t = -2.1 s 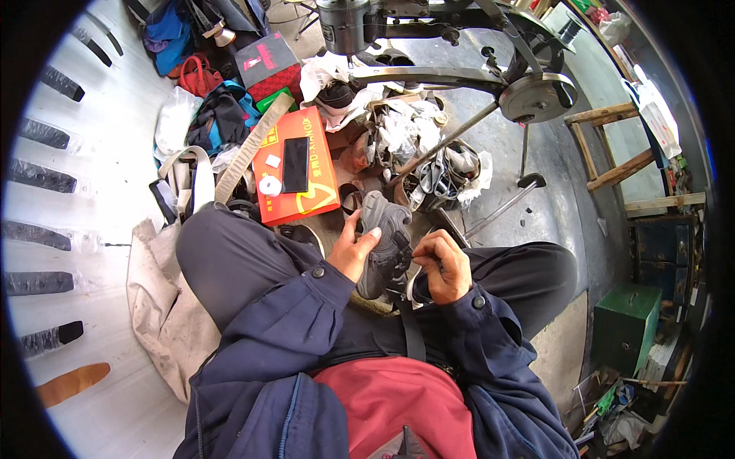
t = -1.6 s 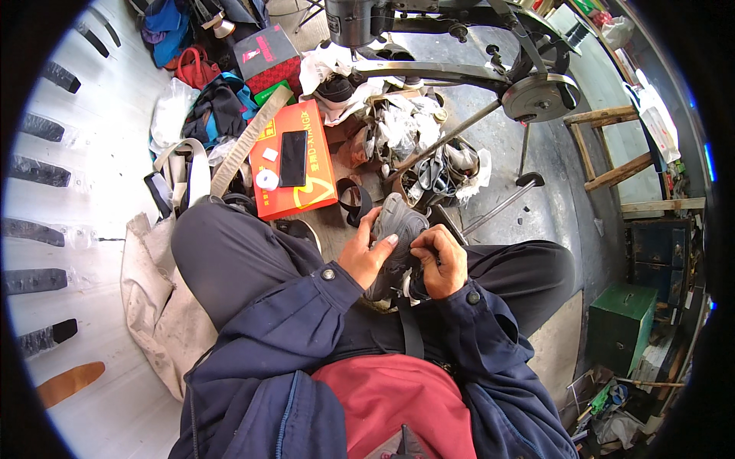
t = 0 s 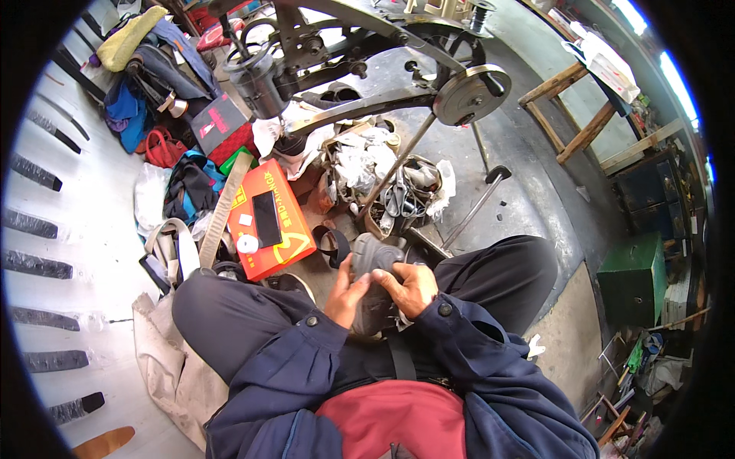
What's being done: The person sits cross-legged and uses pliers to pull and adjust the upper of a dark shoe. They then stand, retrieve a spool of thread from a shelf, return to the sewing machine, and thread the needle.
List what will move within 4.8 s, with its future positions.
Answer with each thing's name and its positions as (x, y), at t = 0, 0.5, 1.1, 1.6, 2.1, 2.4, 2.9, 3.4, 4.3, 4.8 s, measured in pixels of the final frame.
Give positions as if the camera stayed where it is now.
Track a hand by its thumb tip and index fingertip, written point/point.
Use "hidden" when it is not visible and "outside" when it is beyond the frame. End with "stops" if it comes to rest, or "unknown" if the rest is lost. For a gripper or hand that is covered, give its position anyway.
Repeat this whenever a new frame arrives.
dark gray sneaker: (374, 281) (372, 287) (380, 277) (379, 278) (370, 277) (362, 264) (368, 278) (369, 267) (437, 235) (473, 200)
left hand: (363, 274)/(360, 252) (353, 269)/(360, 254) (369, 269)/(361, 252) (364, 264)/(367, 254) (344, 261)/(363, 255) (334, 261)/(351, 240) (345, 259)/(368, 253) (347, 262)/(359, 247) (370, 267)/(371, 258) (411, 316)/(408, 319)
right hand: (377, 273)/(395, 285) (391, 278)/(402, 277) (384, 280)/(402, 278) (389, 269)/(395, 274) (390, 288)/(382, 263) (389, 293)/(393, 260) (392, 280)/(389, 259) (390, 278)/(389, 262) (445, 235)/(458, 228) (477, 193)/(488, 191)

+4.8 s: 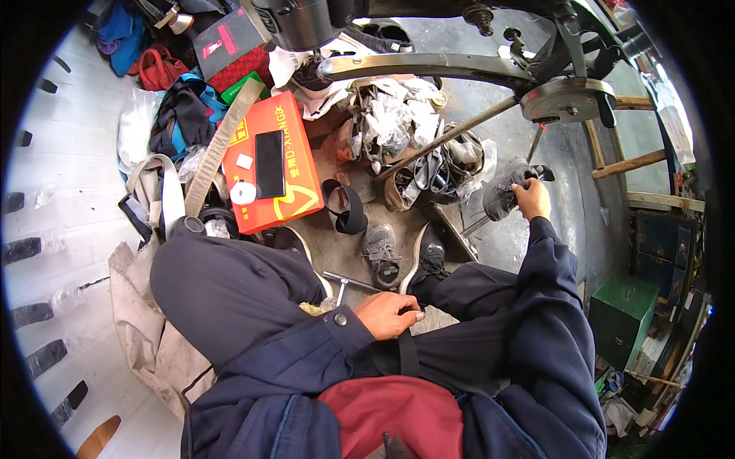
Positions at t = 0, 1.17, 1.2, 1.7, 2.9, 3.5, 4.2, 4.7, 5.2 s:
dark gray sneaker: (508, 192) (487, 189) (487, 189) (487, 189) (487, 189) (487, 189) hidden hidden hidden
left hand: (420, 315)/(415, 314) (426, 307)/(425, 297) (425, 308)/(425, 298) (376, 251)/(374, 235) (306, 291)/(313, 269) (625, 362)/(619, 341) (655, 192)/(648, 187) outside outside
right hand: (514, 186)/(524, 186) (512, 175)/(521, 166) (512, 175)/(520, 165) (551, 241)/(555, 219) (447, 321)/(447, 318) (561, 408)/(551, 398) (644, 303)/(638, 286) unknown

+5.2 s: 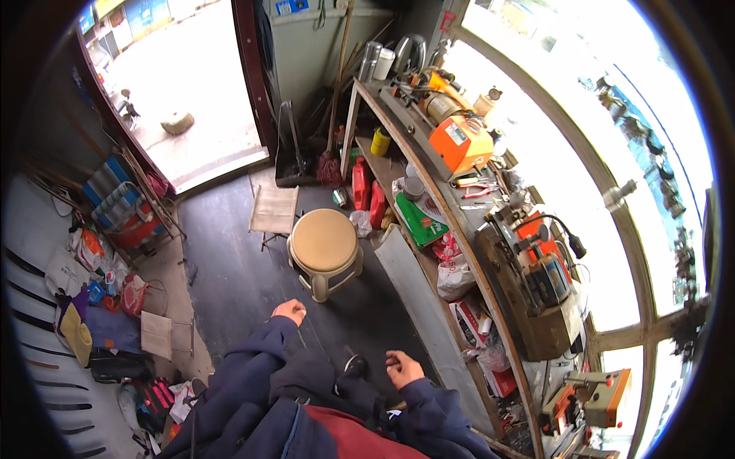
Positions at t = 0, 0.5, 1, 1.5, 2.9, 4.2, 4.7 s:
small round plastic jar with clear lid: (412, 187) (412, 187) (409, 185) (389, 169) stops
white, purple and yellow adhesive box: hidden hidden (440, 180) (440, 180) (472, 192) (483, 192) (486, 196)
left hand: (303, 311)/(301, 309) (338, 228)/(338, 220) (340, 225)/(344, 217) (341, 226)/(344, 218) (346, 223)/(345, 216) (346, 221)/(349, 217) (348, 223)/(351, 218)
right hand: (389, 369)/(388, 354) (438, 253)/(446, 245) (411, 202)/(420, 177) (390, 179)/(392, 162) (488, 206)/(489, 212) (495, 192)/(500, 184) (491, 188)/(496, 184)

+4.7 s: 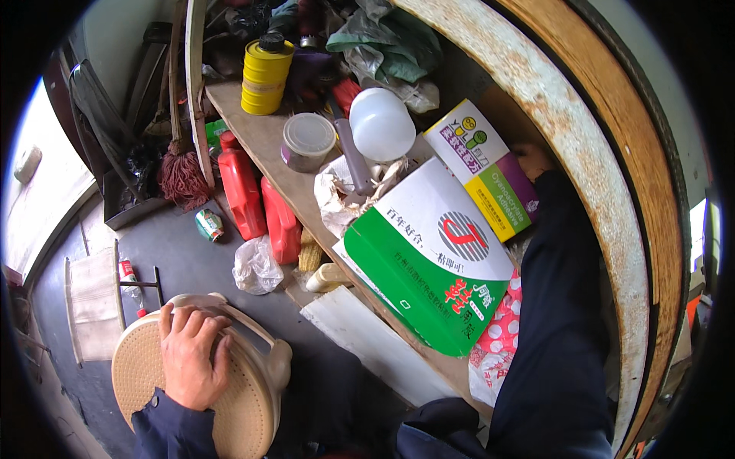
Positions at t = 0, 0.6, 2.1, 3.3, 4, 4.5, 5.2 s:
white, purple and yellow adhesive box: (485, 169) (487, 172) (493, 178) (464, 218) (453, 217) (464, 219) (465, 213)
clear plastic bag of glue bottles: hidden hidden hidden hidden (468, 225) (485, 223) (473, 215)
left hand: (223, 341)/(224, 325) (234, 340)/(234, 315) (468, 104)/(463, 93) (432, 197)/(418, 143) (411, 200)/(381, 174) (418, 201)/(389, 171) (432, 213)/(407, 196)
right hand: (505, 156)/(507, 148) (507, 160)/(507, 154) (516, 201)/(522, 188) (523, 260)/(541, 231) (495, 242)/(498, 210) (550, 239)/(553, 221) (511, 200)/(523, 178)

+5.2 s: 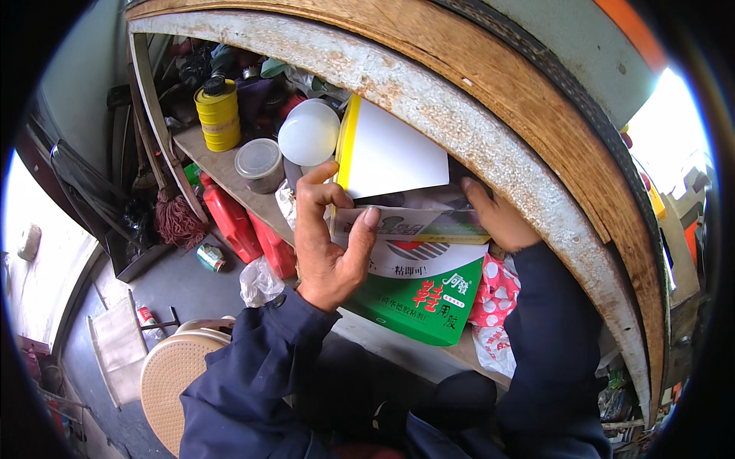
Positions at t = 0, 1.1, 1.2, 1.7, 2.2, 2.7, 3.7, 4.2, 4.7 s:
white, purple and yellow adhesive box: (408, 204) (417, 204) (420, 205) (422, 205) (420, 203) (415, 202) (423, 203) (416, 203) (416, 202)
clear plastic bag of glue bottles: (436, 199) (442, 199) (442, 198) (444, 188) (451, 182) (451, 174) (440, 189) (460, 187) (455, 190)
left hand: (373, 212)/(343, 203) (370, 216)/(345, 203) (370, 216)/(344, 203) (368, 212)/(344, 200) (367, 210)/(345, 194) (368, 207)/(345, 186) (365, 212)/(344, 197) (369, 214)/(351, 197) (369, 216)/(350, 199)
right hand: (472, 174)/(481, 148) (521, 165)/(523, 147) (521, 165)/(523, 148) (516, 161)/(519, 143) (491, 141)/(494, 124) (463, 120)/(467, 105) (504, 149)/(505, 131) (512, 151)/(513, 133) (515, 160)/(515, 138)

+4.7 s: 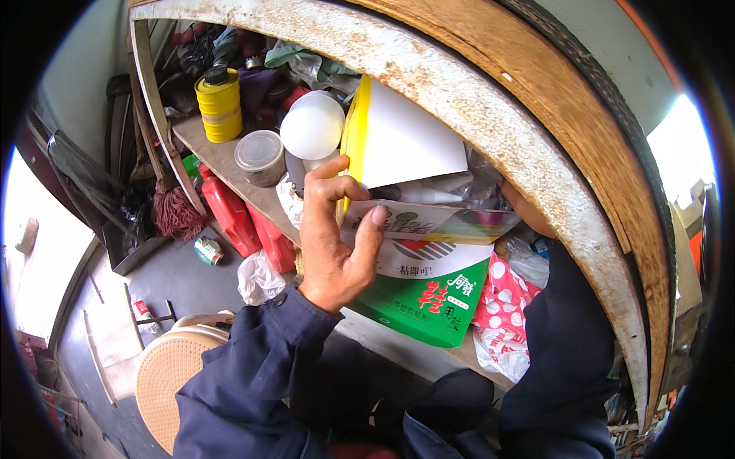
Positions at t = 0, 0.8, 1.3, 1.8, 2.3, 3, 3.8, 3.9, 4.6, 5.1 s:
white, purple and yellow adhesive box: (425, 199) (429, 199) (430, 212) (409, 207) (426, 209) (423, 208) (400, 203) (406, 206) (426, 199) (412, 181)
clear plastic bag of glue bottles: (462, 187) (429, 174) (416, 174) (385, 170) hidden hidden hidden hidden (447, 166) (452, 162)
left hand: (376, 212)/(357, 194) (395, 167)/(364, 126) (365, 163)/(371, 105) (342, 156)/(353, 96) (338, 161)/(350, 94) (342, 162)/(353, 96) (341, 162)/(350, 99) (342, 162)/(351, 98) (361, 163)/(367, 105) (370, 166)/(382, 115)
right hand: (524, 159)/(524, 138) (480, 164)/(479, 139) (464, 165)/(464, 137) (460, 170)/(457, 140) (521, 229)/(518, 196) (514, 224)/(510, 192) unknown

